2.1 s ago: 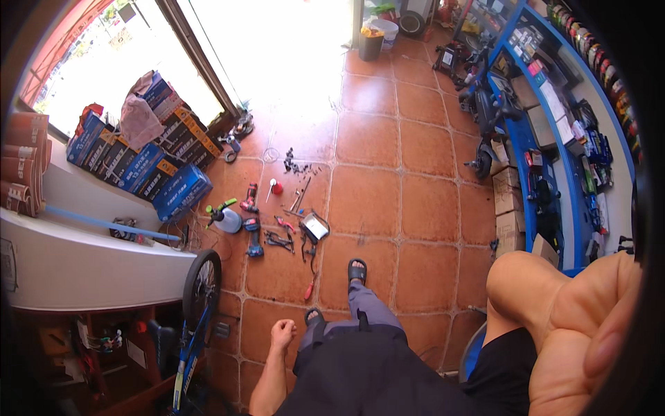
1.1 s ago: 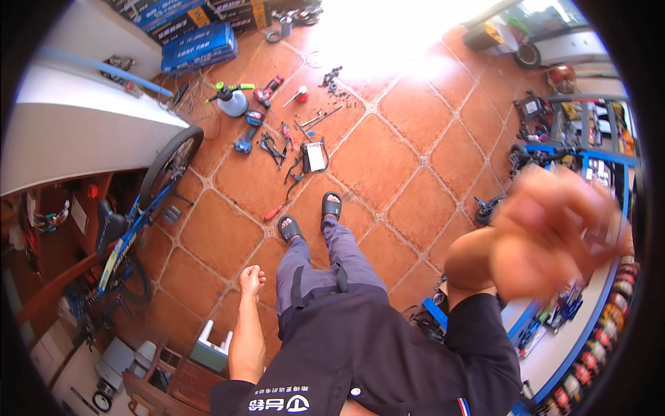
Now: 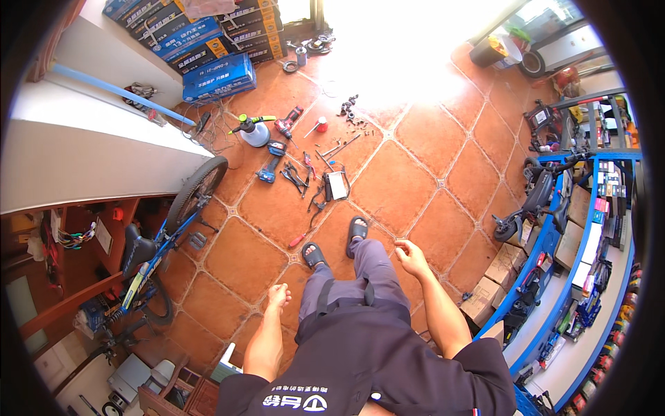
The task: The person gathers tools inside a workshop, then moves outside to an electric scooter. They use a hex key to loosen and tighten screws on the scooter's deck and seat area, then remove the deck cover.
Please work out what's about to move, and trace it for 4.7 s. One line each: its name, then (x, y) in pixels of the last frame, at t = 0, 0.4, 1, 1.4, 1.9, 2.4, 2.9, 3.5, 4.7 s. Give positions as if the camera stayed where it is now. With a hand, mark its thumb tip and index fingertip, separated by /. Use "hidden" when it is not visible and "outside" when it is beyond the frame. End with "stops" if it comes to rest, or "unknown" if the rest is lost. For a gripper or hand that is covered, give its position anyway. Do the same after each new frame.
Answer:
metal T-handle wrench: (340, 147) (340, 147) (340, 147) (338, 151) (362, 124) (458, 108) (485, 87) hidden (379, 38)
left hand: (285, 283)/(286, 286) (299, 259)/(302, 264) (353, 255)/(341, 252) (356, 248)/(346, 248) (361, 254)/(352, 252) (365, 168)/(365, 173) (385, 81)/(386, 87) (393, 18)/(391, 23) (486, 120)/(487, 115)
right hand: (398, 249)/(396, 244) (427, 235)/(426, 236) (338, 169)/(339, 170) (328, 170)/(332, 170) (375, 130)/(376, 129) (470, 122)/(468, 122) (487, 102)/(488, 106) (483, 63)/(485, 71) (377, 32)/(379, 31)

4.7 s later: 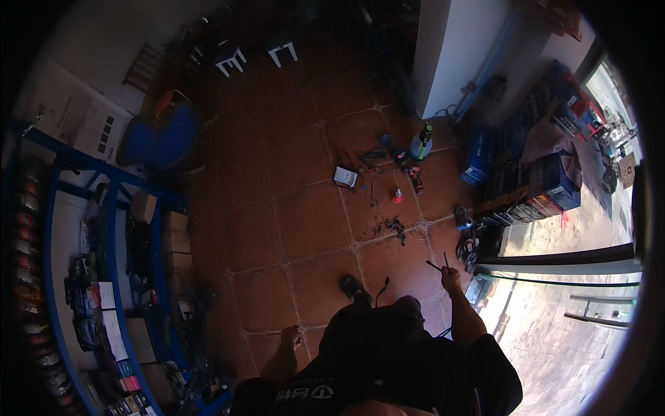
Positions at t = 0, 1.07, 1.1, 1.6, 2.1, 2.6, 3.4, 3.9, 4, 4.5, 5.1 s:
metal T-handle wrench: (437, 267) (366, 132) (365, 132) (365, 117) (366, 103) (335, 105) (290, 111) (263, 133) (261, 139) (275, 118) (302, 24)
orange and black battery tester with leads: hidden outside outside outside outside outside outside outside outside (297, 81) (286, 28)
left hand: (299, 321)/(302, 325) (249, 127)/(247, 130) (254, 112)/(252, 114) outside outside outside outside outside outside (297, 71)/(305, 90) (284, 21)/(299, 30)
right hand: (443, 264)/(444, 273) (361, 125)/(367, 137) (359, 125)/(366, 136) (363, 132)/(361, 142) (357, 97)/(349, 100) (312, 88)/(307, 94) (285, 113)/(280, 114) (261, 129)/(258, 130) (260, 137)/(257, 136) (267, 117)/(261, 124) (298, 24)/(297, 32)

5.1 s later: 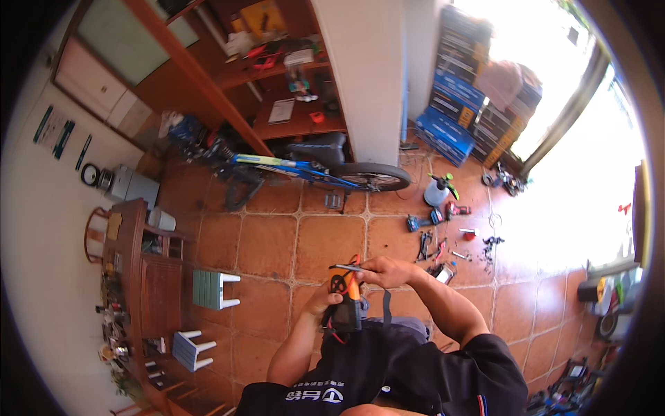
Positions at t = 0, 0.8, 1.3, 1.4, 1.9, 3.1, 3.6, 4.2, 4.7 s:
metal T-handle wrench: (348, 268) (210, 282) (210, 271) (214, 276) (309, 245) (608, 205) (615, 172) (609, 133) (583, 92)
orange and black battery tester with leads: (346, 300) (211, 288) (211, 283) (225, 294) (300, 274) (602, 218) (616, 179) (607, 133) (580, 90)
small dark key: hidden hidden hidden hidden (431, 292) hidden hidden (612, 133) (585, 92)
left hand: (341, 300)/(358, 278) (216, 257)/(231, 254) (214, 259)/(231, 256) (221, 270)/(237, 266) (290, 262)/(312, 261) (604, 209)/(604, 218) (614, 172)/(615, 178) (607, 132)/(605, 133) (580, 90)/(577, 87)
right hand: (358, 278)/(359, 283) (249, 73)/(251, 73) (239, 87)/(240, 86) (247, 111)/(246, 110) (427, 297)/(429, 293) (528, 347)/(526, 346) (612, 241)/(612, 240) (613, 138)/(613, 135) (586, 96)/(585, 95)

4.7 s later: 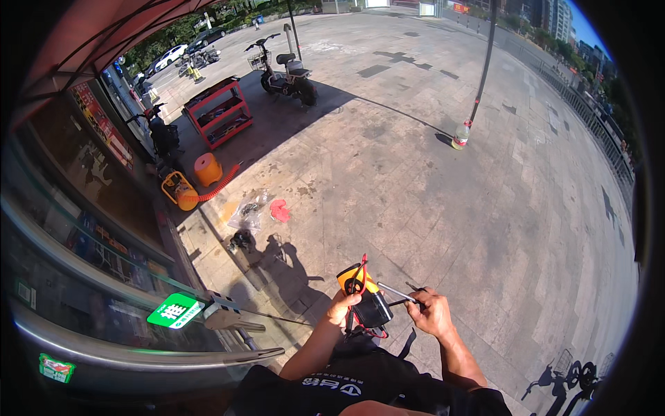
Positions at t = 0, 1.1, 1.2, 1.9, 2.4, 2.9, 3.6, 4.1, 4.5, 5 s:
metal T-handle wrench: (396, 292) (327, 108) (319, 104) (286, 85) (259, 82) hidden hidden hidden (229, 78) (229, 78)
orange and black battery tester with leads: (364, 296) (300, 45) (294, 42) (275, 26) (255, 32) (250, 32) (246, 36) (239, 37) (228, 46) (215, 55)
small dark key: (415, 288) (334, 88) (327, 85) (289, 62) (278, 48) (271, 44) (268, 45) hidden hidden hidden
left hand: (360, 297)/(367, 279) (294, 118)/(303, 118) (291, 109)/(300, 109) (269, 75)/(275, 76) (245, 75)/(251, 74) (238, 64)/(242, 66) (234, 62)/(236, 64) (235, 68)/(235, 71) (222, 79)/(223, 82) (219, 92)/(220, 93)
right hand: (411, 305)/(411, 299) (335, 93)/(334, 92) (328, 89)/(327, 88) (292, 64)/(289, 63) (281, 48)/(279, 46) (272, 44)/(273, 44) (270, 45)/(270, 44) (273, 46)/(272, 46) (279, 47)/(281, 48) (253, 79)/(253, 81)

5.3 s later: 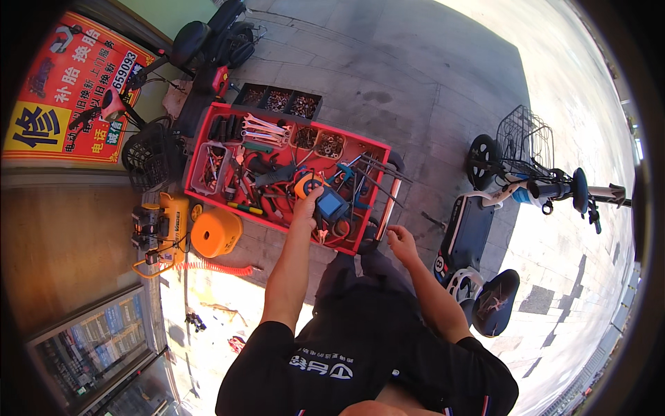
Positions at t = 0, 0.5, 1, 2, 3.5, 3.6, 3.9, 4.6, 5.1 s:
orange and black battery tester with leads: (322, 198) (294, 134) (285, 131) (207, 145) stops
red tool cart: (290, 177) (290, 177) (291, 175) (290, 164) (282, 122) stops
orange plastic stool: (216, 233) (216, 233) (216, 233) (216, 233) (216, 233) (216, 233) (216, 233) (222, 226) (275, 274)
left hand: (318, 186)/(316, 184) (277, 148)/(279, 149) (273, 149)/(275, 153) (241, 211)/(229, 221) (330, 220)/(334, 217) (334, 230)/(336, 229) (329, 293)/(322, 294) (298, 324)/(289, 320) (297, 333)/(284, 322)
right hand: (389, 232)/(387, 228) (402, 224)/(402, 221) (380, 216)/(381, 218) (400, 164)/(402, 165) (414, 194)/(415, 188) (414, 204)/(413, 197) (380, 255)/(381, 251) (223, 244)/(222, 231) (286, 296)/(286, 288)

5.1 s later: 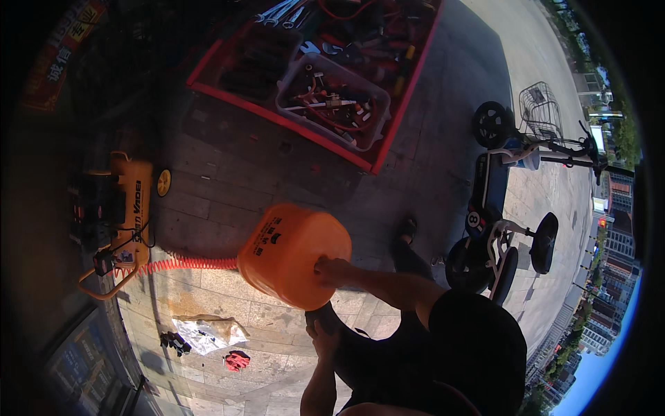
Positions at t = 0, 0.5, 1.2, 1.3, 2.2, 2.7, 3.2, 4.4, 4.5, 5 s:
metal T-handle wrench: outside outside outside outside outside outside outside (528, 178) (528, 176) (521, 172)
orange plastic stool: (296, 256) (483, 204) (478, 182) (466, 183) hidden hidden hidden (460, 169) stops
left hand: (338, 330)/(315, 320) (361, 303)/(346, 303) (444, 135)/(438, 126) (440, 129)/(440, 116) (461, 130)/(462, 120) outside outside (516, 173)/(519, 171) (516, 170)/(519, 169) (508, 176)/(510, 173)
right hand: (322, 283)/(318, 273) (434, 223)/(435, 215) (433, 180)/(431, 183) (422, 179)/(419, 181) (443, 162)/(441, 161) (464, 141)/(463, 138) (465, 153)/(465, 150) (537, 187)/(539, 191) (537, 184)/(539, 188) (535, 174)/(534, 175)

